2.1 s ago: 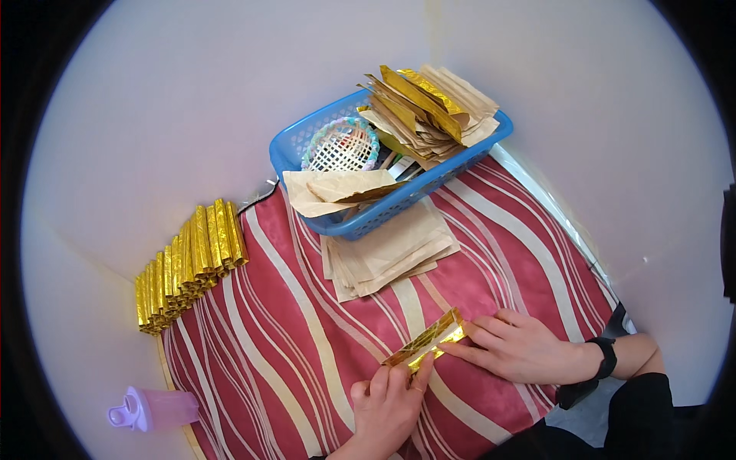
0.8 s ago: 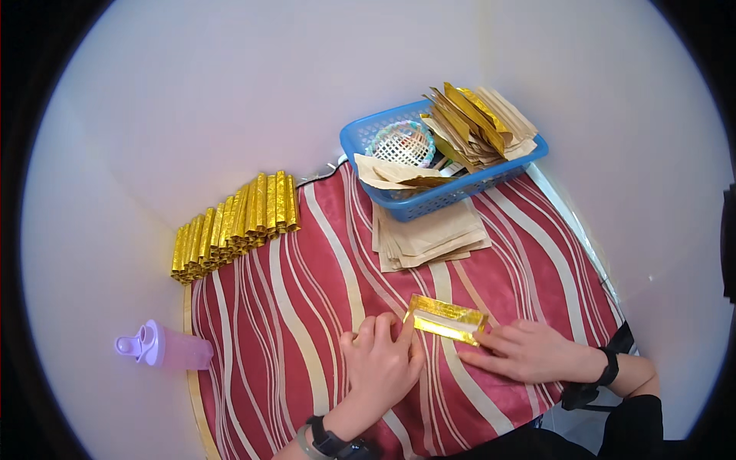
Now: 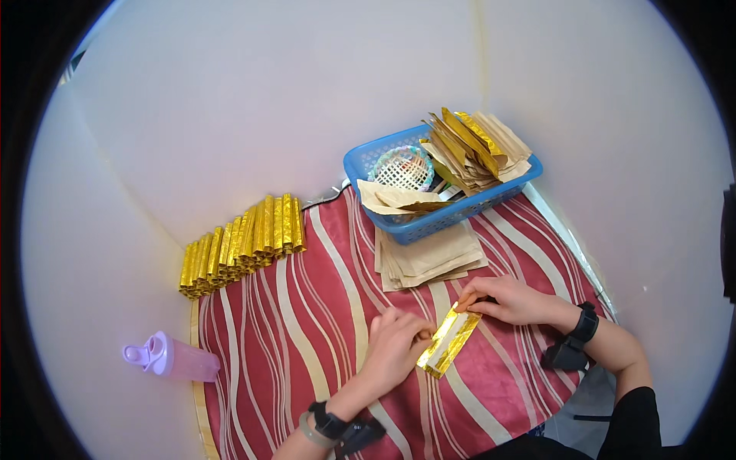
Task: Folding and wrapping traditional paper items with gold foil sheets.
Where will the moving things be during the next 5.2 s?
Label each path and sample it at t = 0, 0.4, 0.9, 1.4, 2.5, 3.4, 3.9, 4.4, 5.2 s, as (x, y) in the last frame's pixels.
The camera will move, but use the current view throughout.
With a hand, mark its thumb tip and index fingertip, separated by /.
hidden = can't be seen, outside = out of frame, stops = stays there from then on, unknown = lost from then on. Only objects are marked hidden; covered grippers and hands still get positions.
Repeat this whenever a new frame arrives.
folded gold foil paper: (449, 340) (443, 334) (441, 336) (438, 332) stops
left hand: (429, 346)/(430, 333) (410, 356)/(413, 350) (421, 376)/(415, 366) (415, 362)/(408, 359) (410, 362)/(403, 361) (405, 364)/(399, 359) (403, 365)/(422, 353) (402, 379)/(409, 354) (409, 378)/(417, 349)
right hand: (472, 311)/(461, 302) (479, 328)/(467, 311) (477, 330)/(469, 318) (468, 322)/(467, 314) (467, 324)/(473, 315) (466, 320)/(475, 310) (463, 353)/(440, 325) (454, 384)/(441, 324) (455, 391)/(438, 327)

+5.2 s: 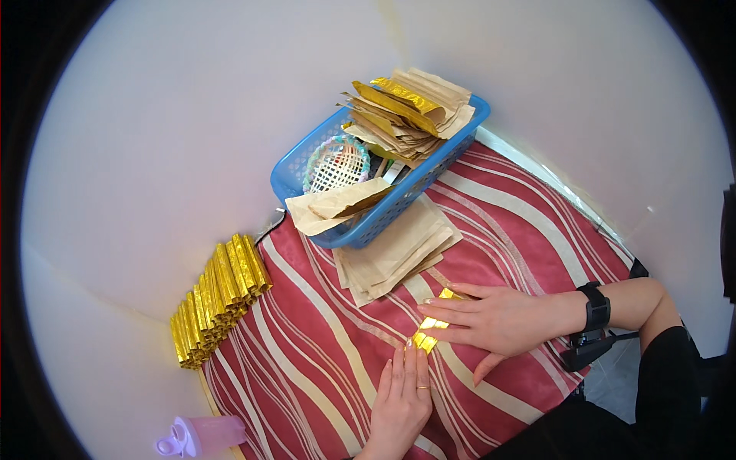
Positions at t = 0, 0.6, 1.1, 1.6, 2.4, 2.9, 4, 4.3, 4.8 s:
folded gold foil paper: (431, 329) (432, 326) (432, 324) (430, 318) (432, 318) (426, 326) (430, 326) (422, 331) (423, 342)
left hand: (421, 382)/(418, 351) (416, 384)/(417, 351) (428, 367)/(420, 352) (417, 354)/(412, 352) (410, 351)/(413, 335) (414, 357)/(420, 333) (419, 343)/(417, 331) (416, 339)/(426, 333) (423, 337)/(434, 335)
right hand: (472, 384)/(431, 324) (477, 365)/(437, 300) (472, 328)/(445, 293) (464, 304)/(458, 292) (449, 292)/(447, 283) (467, 316)/(434, 305) (448, 313)/(436, 310) (425, 321)/(419, 321) (428, 323)/(421, 327)

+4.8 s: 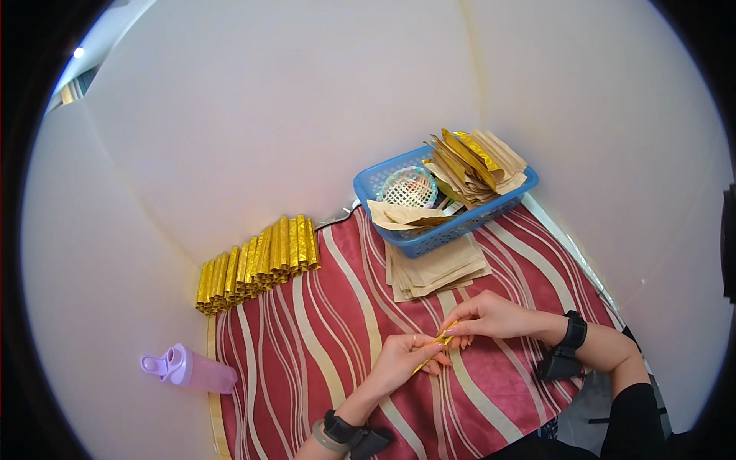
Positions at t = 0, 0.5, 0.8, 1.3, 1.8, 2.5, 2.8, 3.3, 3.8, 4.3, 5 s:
folded gold foil paper: (437, 346) (466, 281) (439, 334) (437, 354) (439, 366) (454, 369) (450, 381) (444, 371) (449, 370) (446, 367) (447, 377)
left hand: (437, 343)/(445, 346) (401, 345)/(411, 347) (425, 339)/(426, 323) (432, 358)/(429, 335) (425, 352)/(425, 335) (431, 358)/(424, 344) (433, 360)/(431, 340) (421, 358)/(416, 334) (415, 359)/(416, 343) (426, 363)/(423, 345) (429, 376)/(421, 363)
right hand: (448, 328)/(440, 332) (485, 259)/(476, 268) (450, 308)/(441, 316) (443, 314)/(430, 309) (445, 341)/(439, 332) (448, 338)/(438, 333) (447, 348)/(439, 342) (451, 343)/(440, 335) (453, 339)/(442, 333) (449, 343)/(438, 337) (449, 358)/(439, 350)

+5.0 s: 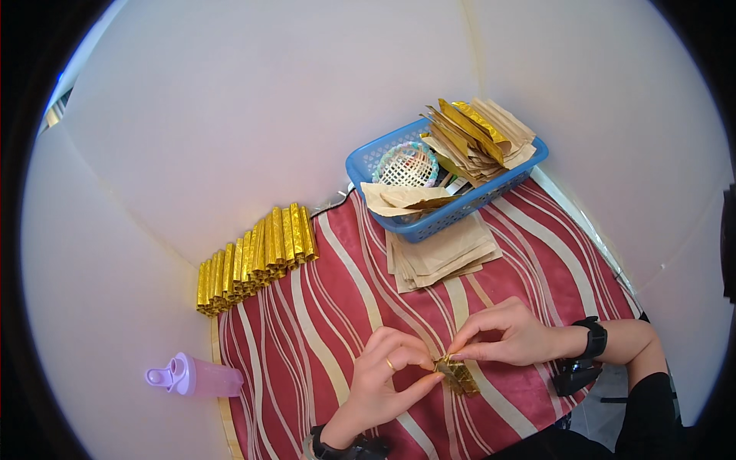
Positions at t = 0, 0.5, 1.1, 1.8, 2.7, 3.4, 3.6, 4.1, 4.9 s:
folded gold foil paper: (458, 377) (455, 399) (461, 400) (460, 401) (459, 394) (459, 388) (461, 387) (459, 389) (459, 396)
left hand: (438, 375)/(428, 364) (437, 388)/(429, 379) (442, 385)/(437, 376) stops
right hand: (459, 357)/(448, 348) (462, 369)/(444, 359) (461, 366)/(451, 363) (461, 368)/(454, 363) (458, 365)/(452, 361) (458, 362)/(458, 355) (457, 362)/(457, 356) (456, 362)/(457, 354) (457, 369)/(457, 362)

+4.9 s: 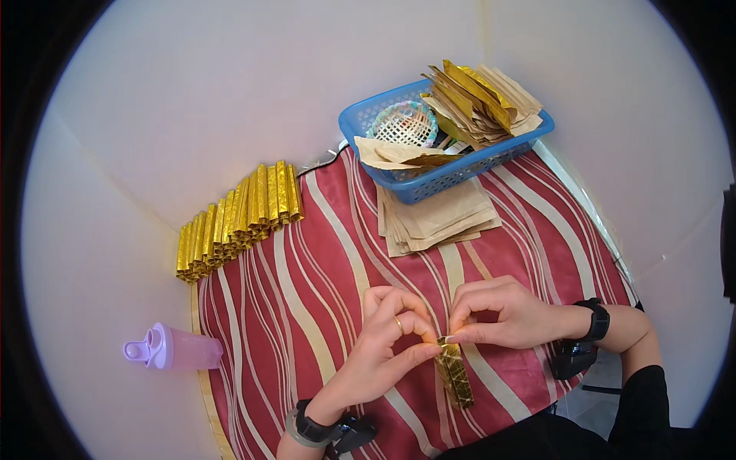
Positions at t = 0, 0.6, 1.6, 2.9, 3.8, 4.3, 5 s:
folded gold foil paper: (454, 374) (451, 383) (428, 298) (423, 269) (459, 371) (449, 384) (442, 389)
left hand: (444, 355)/(430, 346) (443, 349)/(427, 344) (370, 299)/(368, 297) (376, 298)/(370, 293) (434, 345)/(430, 338) stops
right hand: (453, 343)/(454, 335) (452, 341)/(451, 333) (472, 269)/(474, 268) (472, 256)/(475, 257) (453, 343)/(445, 335) (458, 351)/(454, 341) (458, 347)/(452, 344)

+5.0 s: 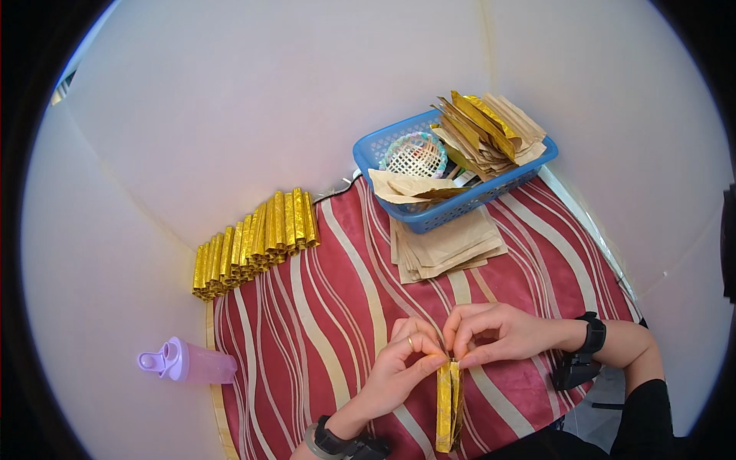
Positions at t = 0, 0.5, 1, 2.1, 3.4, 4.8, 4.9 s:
folded gold foil paper: (449, 406) (448, 406) (451, 405) (444, 346) (431, 306) hidden hidden
left hand: (444, 362)/(442, 362) (447, 362)/(443, 362) (447, 362)/(443, 361) (449, 360)/(445, 317) (405, 333)/(401, 322) (225, 278)/(215, 282) (233, 267)/(220, 279)
right hand: (464, 367)/(459, 364) (463, 369)/(458, 365) (462, 365)/(457, 363) (463, 333)/(456, 319) (471, 292)/(469, 285) (470, 274)/(461, 281) (471, 274)/(460, 279)

